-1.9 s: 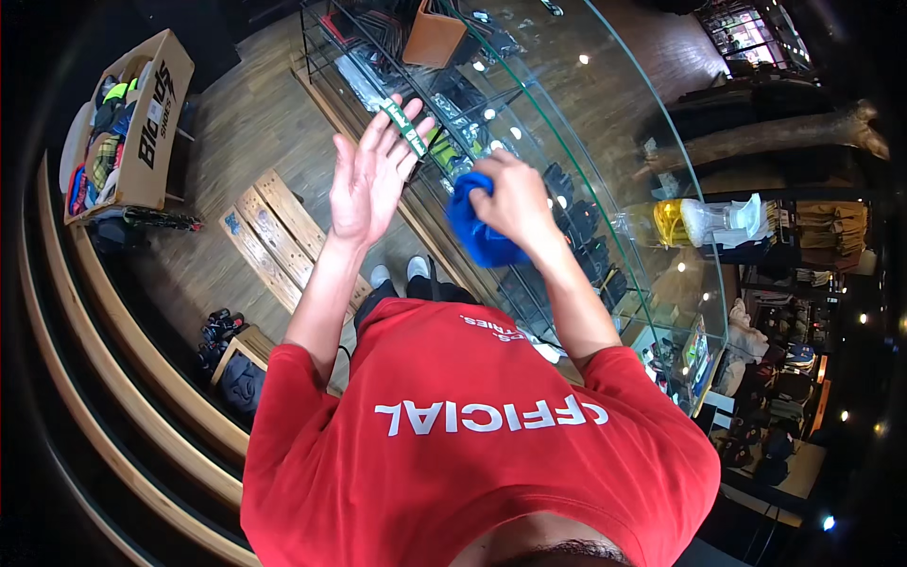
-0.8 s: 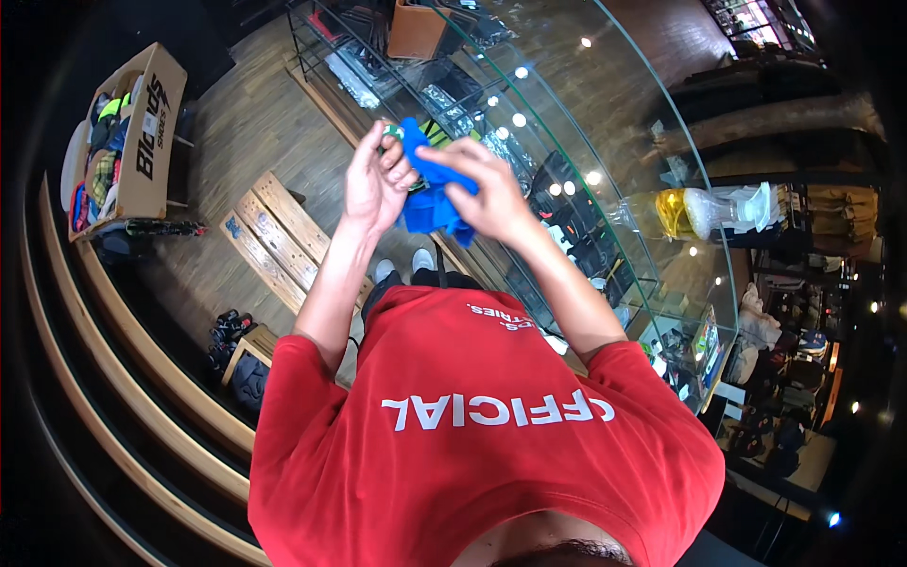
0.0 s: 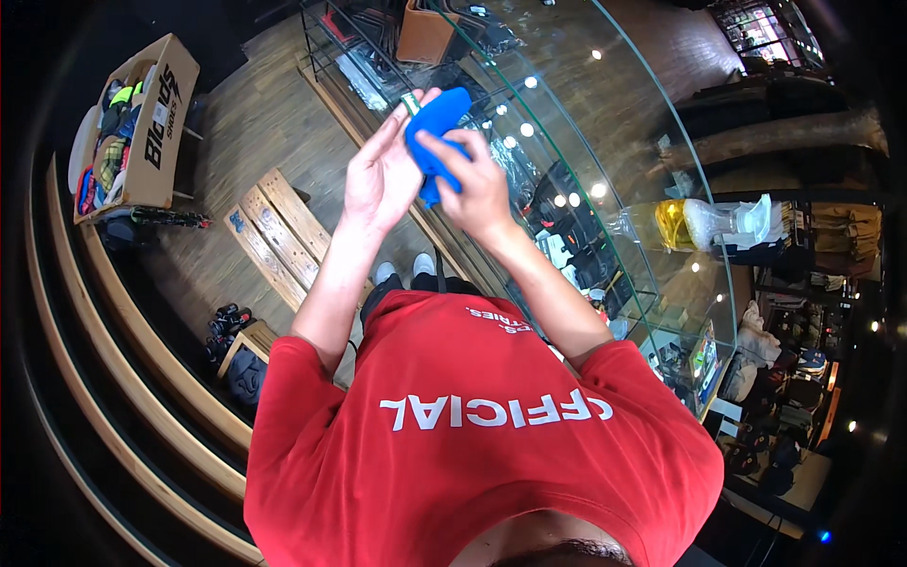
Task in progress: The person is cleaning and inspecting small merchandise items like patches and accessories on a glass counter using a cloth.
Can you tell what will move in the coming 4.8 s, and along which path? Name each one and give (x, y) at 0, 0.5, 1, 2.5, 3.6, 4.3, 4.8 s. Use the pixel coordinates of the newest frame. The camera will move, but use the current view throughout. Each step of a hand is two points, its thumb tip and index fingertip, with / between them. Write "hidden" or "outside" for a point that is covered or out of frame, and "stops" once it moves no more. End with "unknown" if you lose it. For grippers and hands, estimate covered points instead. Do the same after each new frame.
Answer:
blue cleaning cloth: (435, 135) (468, 181) (476, 151) (511, 177) (524, 129) (447, 119) (534, 101)
green wristband with tag: (412, 106) (413, 155) (448, 176) (480, 135) (451, 79) (471, 84) (486, 88)
left hand: (390, 115)/(421, 93) (394, 126)/(395, 154) (432, 166)/(444, 161) (491, 132)/(492, 112) (422, 86)/(440, 40) (413, 68)/(423, 55) (450, 86)/(472, 45)
right hand: (443, 175)/(426, 135) (473, 159)/(470, 141) (480, 167)/(485, 141) (489, 147)/(494, 129) (523, 133)/(542, 100) (422, 150)/(452, 104) (516, 127)/(531, 93)

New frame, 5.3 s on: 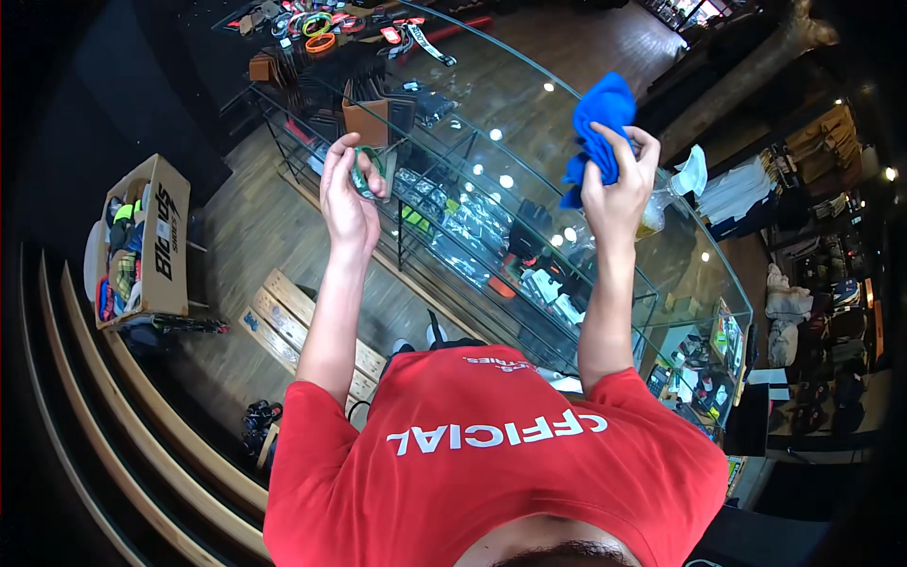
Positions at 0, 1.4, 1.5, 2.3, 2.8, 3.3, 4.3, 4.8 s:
blue cleaning cloth: (601, 130) (582, 166) stops
green wristband with tag: (368, 172) (390, 200) (378, 191) (403, 188) (398, 184) (396, 183) (403, 184) (404, 185)
left hand: (348, 150)/(356, 134) (374, 180)/(388, 177) (365, 180)/(377, 171) (389, 193)/(414, 175) (391, 189)/(412, 173) (391, 189)/(412, 174) (406, 178)/(419, 167) (408, 176)/(413, 173)
right hand: (599, 162)/(599, 129) (392, 228)/(384, 227) (398, 226)/(387, 218) (412, 196)/(425, 190) (406, 195)/(416, 189) (399, 196)/(407, 183) (402, 192)/(410, 188) (406, 190)/(415, 186)

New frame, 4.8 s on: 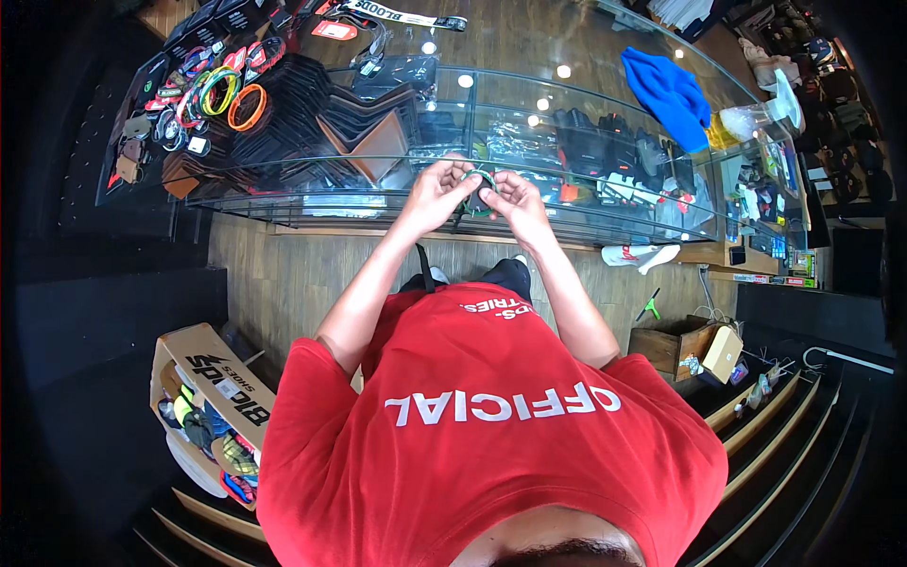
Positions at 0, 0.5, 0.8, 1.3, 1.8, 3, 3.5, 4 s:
left hand: (476, 181)/(473, 171) (479, 171)/(476, 159) (477, 167)/(478, 160) (471, 162)/(477, 154) (481, 178)/(483, 165) (480, 205)/(478, 177) (478, 184)/(480, 164) (476, 179)/(475, 159)
right hand: (482, 194)/(485, 183) (471, 203)/(477, 196) (473, 204)/(478, 200) (480, 193)/(483, 188) (482, 187)/(485, 180) (488, 185)/(493, 184) (483, 197)/(485, 192) (485, 191)/(483, 184)

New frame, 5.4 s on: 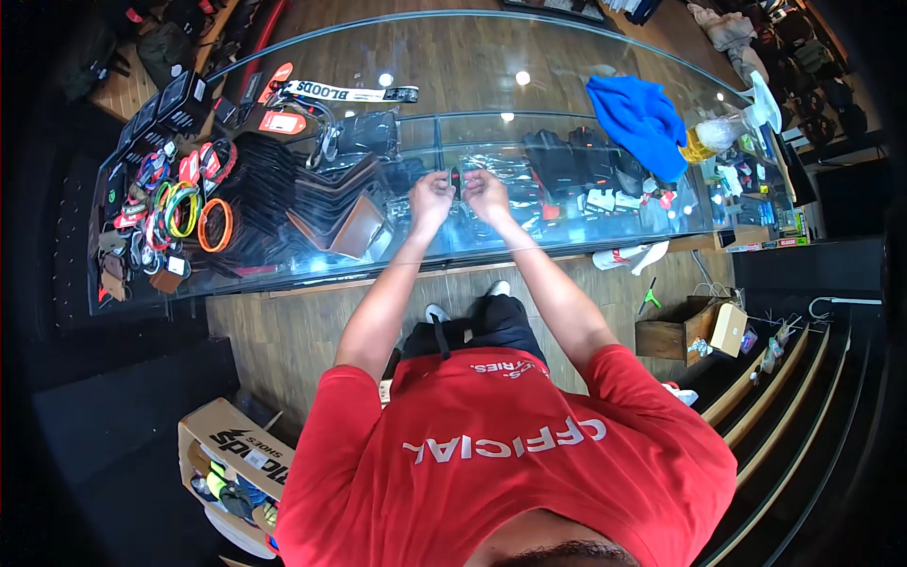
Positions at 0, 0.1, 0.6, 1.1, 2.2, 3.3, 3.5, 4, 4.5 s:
green wristband with tag: (456, 183) (459, 180) (456, 178) (455, 200) (489, 185) (511, 167) (516, 165) (514, 164) (513, 181)
left hand: (451, 189)/(444, 176) (454, 186)/(446, 174) (454, 191)/(443, 178) (447, 207)/(448, 205) (477, 189)/(473, 183) (497, 197)/(489, 161) (496, 194)/(490, 157) (494, 184)/(489, 152) (497, 161)/(495, 150)
right hand: (462, 194)/(465, 178) (465, 190)/(467, 176) (459, 193)/(464, 176) (462, 205)/(455, 186) (484, 202)/(482, 194) (500, 162)/(496, 162) (505, 161)/(503, 161) (502, 167)/(498, 163) (494, 188)/(497, 184)

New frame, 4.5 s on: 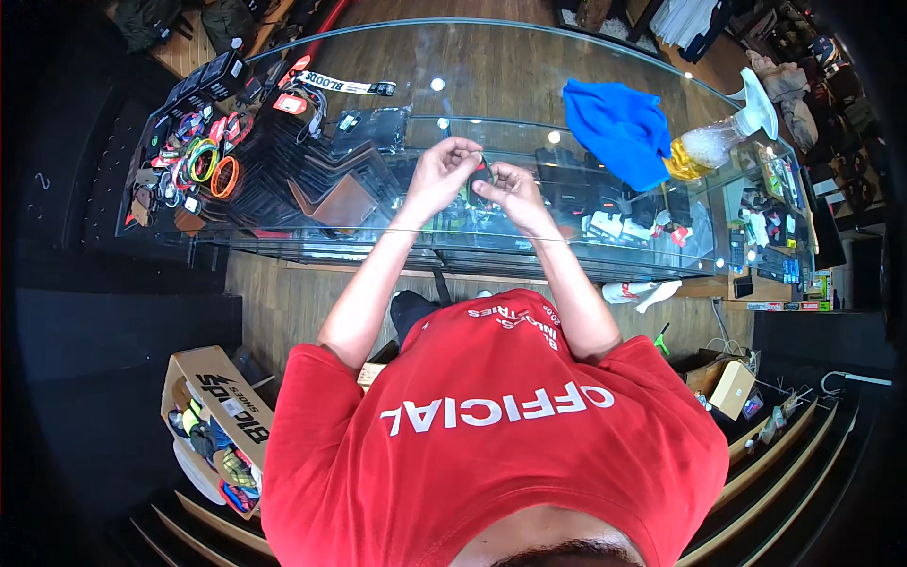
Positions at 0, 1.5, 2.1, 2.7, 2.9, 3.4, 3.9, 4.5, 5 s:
green wristband with tag: (480, 177) (477, 181) (463, 143) (449, 133) (448, 132) (445, 133) (443, 132) hidden hidden
left hand: (477, 160)/(479, 151) (469, 197)/(471, 180) (457, 157)/(452, 148) (444, 145)/(442, 140) (442, 145)/(440, 140) (440, 147)/(439, 141) (449, 192)/(449, 180) (274, 237)/(283, 225) (238, 201)/(232, 189)
right hand: (474, 186)/(478, 184) (477, 191)/(476, 186) (469, 158)/(477, 141) (456, 148)/(462, 136) (455, 148)/(460, 135) (458, 150)/(460, 137) (491, 175)/(494, 165) (488, 227)/(487, 206) (480, 257)/(478, 248)

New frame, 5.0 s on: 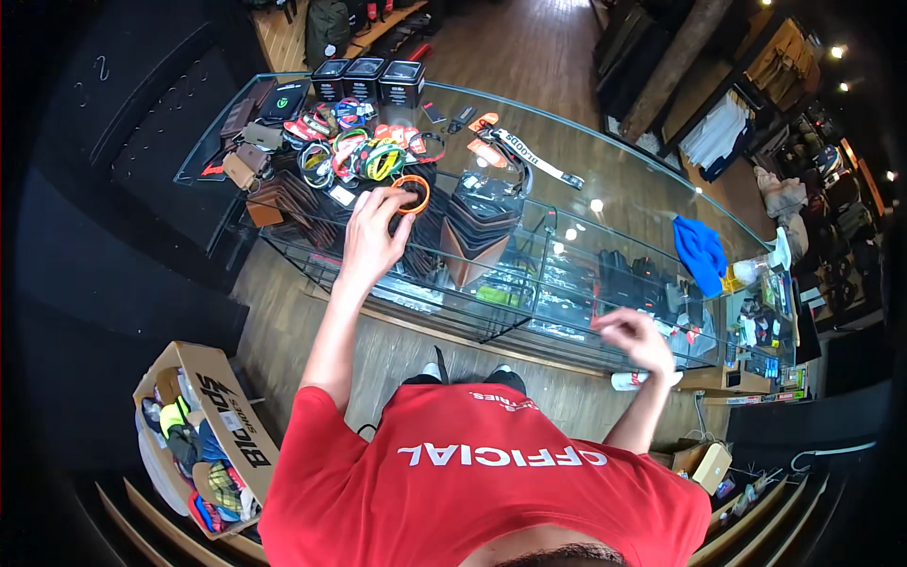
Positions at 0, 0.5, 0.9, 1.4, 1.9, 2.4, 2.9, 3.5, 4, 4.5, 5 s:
blue cleaning cloth: (700, 254) (700, 248) (692, 259) (692, 255) (688, 260) (692, 264) (704, 227) (620, 176) (619, 182) (641, 172) (626, 185)
orange wristband with tag: (410, 194) (409, 195) (416, 190) (417, 188) (426, 191) (438, 131) (625, 158) (620, 158) (613, 151) (600, 152) hidden
left hand: (409, 217)/(409, 203) (415, 217)/(413, 205) (415, 213)/(418, 196) (320, 178)/(314, 165) (424, 209)/(424, 201) (437, 150)/(436, 122) (611, 133)/(625, 142) (619, 162)/(625, 160) (606, 147)/(617, 152) (592, 134)/(602, 140) (613, 166)/(614, 175)
right hand: (610, 329)/(605, 322) (696, 281)/(704, 257) (696, 262)/(699, 270) (690, 265)/(701, 263) (693, 269)/(702, 264) (712, 269)/(703, 266) (731, 228)/(722, 212) (623, 176)/(638, 155) (624, 177)/(626, 165) (668, 171)/(660, 163) (628, 180)/(632, 154)

